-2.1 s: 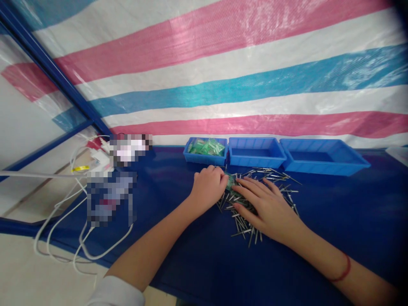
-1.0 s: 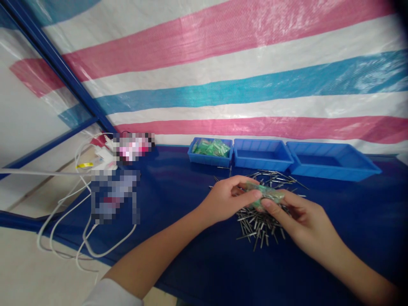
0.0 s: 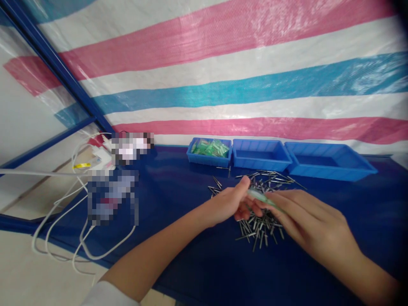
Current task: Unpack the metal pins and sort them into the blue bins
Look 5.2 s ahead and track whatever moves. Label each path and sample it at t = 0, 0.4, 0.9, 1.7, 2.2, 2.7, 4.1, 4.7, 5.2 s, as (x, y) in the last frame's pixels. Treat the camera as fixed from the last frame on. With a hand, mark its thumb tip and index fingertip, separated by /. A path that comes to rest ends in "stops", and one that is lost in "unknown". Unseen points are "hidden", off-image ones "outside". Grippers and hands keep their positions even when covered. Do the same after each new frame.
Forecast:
small clear green plastic bag: (263, 199) (251, 182) (268, 203) (253, 180) (197, 139) (207, 147) (207, 147) hidden hidden
pile of metal pins: (258, 214) (258, 214) (258, 214) (258, 214) (258, 214) (258, 214) (255, 206) (255, 211) (251, 206)
left hand: (248, 176)/(261, 215) (252, 184)/(250, 190) (259, 202)/(278, 198) (250, 183)/(249, 179) (194, 140)/(183, 136) (201, 140)/(201, 141) (243, 189)/(247, 184) (239, 256)/(243, 195) (255, 235)/(250, 186)
right hand: (272, 212)/(264, 203) (269, 201)/(264, 185) (273, 192)/(259, 188) (271, 193)/(266, 190) (266, 195)/(263, 193) (265, 196)/(262, 195) (246, 213)/(243, 193) (257, 234)/(247, 190) (250, 218)/(242, 190)

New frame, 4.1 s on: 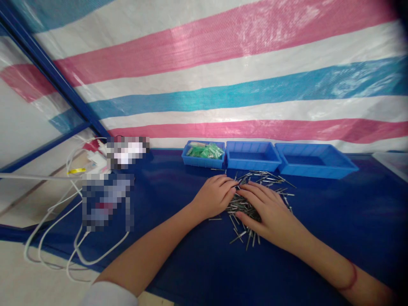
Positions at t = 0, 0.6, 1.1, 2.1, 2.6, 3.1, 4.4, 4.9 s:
left hand: (236, 190)/(240, 184) (232, 255)/(235, 196) (247, 234)/(242, 186) (240, 210)/(239, 195) (242, 218)/(240, 196) (233, 209)/(240, 192) (238, 196)/(240, 191) (241, 201)/(241, 195)
right hand: (239, 213)/(236, 193) (250, 233)/(239, 190) (243, 217)/(235, 190) (243, 207)/(237, 196) (248, 205)/(244, 202) (265, 192)/(258, 188) (248, 195)/(244, 188) (249, 200)/(246, 195)

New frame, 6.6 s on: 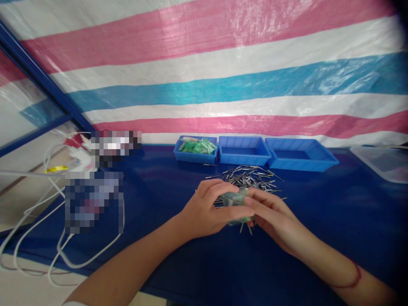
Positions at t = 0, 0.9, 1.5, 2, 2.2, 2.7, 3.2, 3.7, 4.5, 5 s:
small clear green plastic bag: (236, 204) (187, 139) (192, 143) stops
pile of metal pins: (246, 185) (246, 185) (246, 185) (245, 193) (244, 193) (245, 195) (245, 197) (240, 195) (240, 197) (237, 201)
left hand: (237, 214)/(251, 214) (177, 139)/(178, 137) (208, 176)/(206, 161) (238, 209)/(224, 169) (234, 194)/(217, 166) (234, 190)/(218, 167) (235, 189)/(219, 167) (237, 198)/(226, 174) (238, 203)/(239, 185) (243, 218)/(239, 179)
right hand: (243, 199)/(241, 207) (258, 199)/(254, 190) (297, 207)/(301, 177) (261, 194)/(263, 167) (261, 192)/(260, 171) (250, 187)/(245, 174) (246, 187)/(242, 174) (247, 210)/(237, 177) (244, 198)/(238, 192) (240, 195)/(230, 190)

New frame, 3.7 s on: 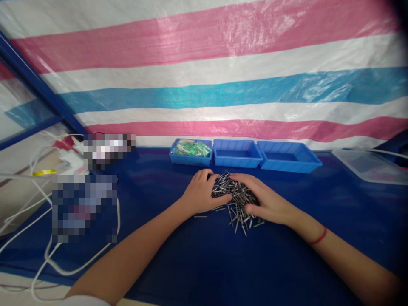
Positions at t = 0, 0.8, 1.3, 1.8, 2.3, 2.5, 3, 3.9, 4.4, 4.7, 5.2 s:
pile of metal pins: (235, 197) (235, 198) (232, 202) (234, 204) (243, 207) (242, 208) (231, 202) (225, 201) (227, 199) (235, 201) (235, 204)
left hand: (232, 200)/(221, 177) (233, 205)/(234, 187) (238, 220)/(234, 182) (238, 214)/(237, 188) (238, 239)/(249, 200) (237, 241)/(246, 195) (228, 249)/(240, 195) (237, 230)/(227, 181) (234, 217)/(229, 178) (235, 227)/(231, 181) (234, 233)/(235, 186)
right hand: (242, 212)/(232, 179) (238, 200)/(233, 194) (235, 197)/(225, 192) (234, 205)/(228, 197) (265, 249)/(254, 197) (247, 227)/(241, 189) (243, 210)/(235, 199) (223, 195)/(218, 190) (226, 193)/(225, 192) (245, 214)/(243, 182) (236, 229)/(235, 181)

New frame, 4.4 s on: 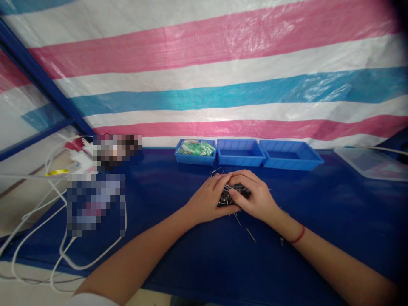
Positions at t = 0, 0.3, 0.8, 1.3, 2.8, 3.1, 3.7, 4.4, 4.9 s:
pile of metal pins: (232, 195) (240, 196) (239, 200) (239, 195) (237, 195) (237, 195) (241, 194) (247, 194) (246, 194)
left hand: (239, 213)/(233, 175) (241, 221)/(236, 178) (240, 227)/(240, 183) (240, 218)/(233, 175) (201, 164)/(201, 154) (218, 182)/(223, 178) (231, 215)/(232, 178) (234, 195)/(239, 178) (240, 216)/(235, 179)
right hand: (231, 189)/(230, 188) (250, 208)/(247, 179) (241, 224)/(239, 178) (246, 186)/(239, 172) (271, 155)/(271, 146) (273, 157)/(272, 161) (265, 172)/(267, 157) (252, 189)/(244, 182) (292, 232)/(293, 220)

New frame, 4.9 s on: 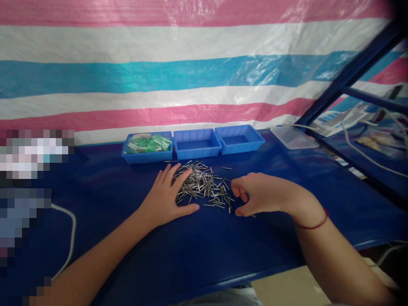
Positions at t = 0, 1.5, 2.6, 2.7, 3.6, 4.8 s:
pile of metal pins: (201, 184) (192, 187) stops
single metal pin: hidden (196, 179) (226, 140) (202, 146) stops
left hand: (197, 208)/(191, 171) (191, 183)/(192, 182) (236, 224)/(234, 221) (240, 221)/(236, 215) (194, 189)/(197, 188) (190, 192)/(194, 187)
right hand: (239, 211)/(240, 200) (199, 184)/(195, 179) (230, 144)/(228, 140) (238, 141)/(236, 138) (196, 188)/(192, 189) (193, 192)/(194, 191)

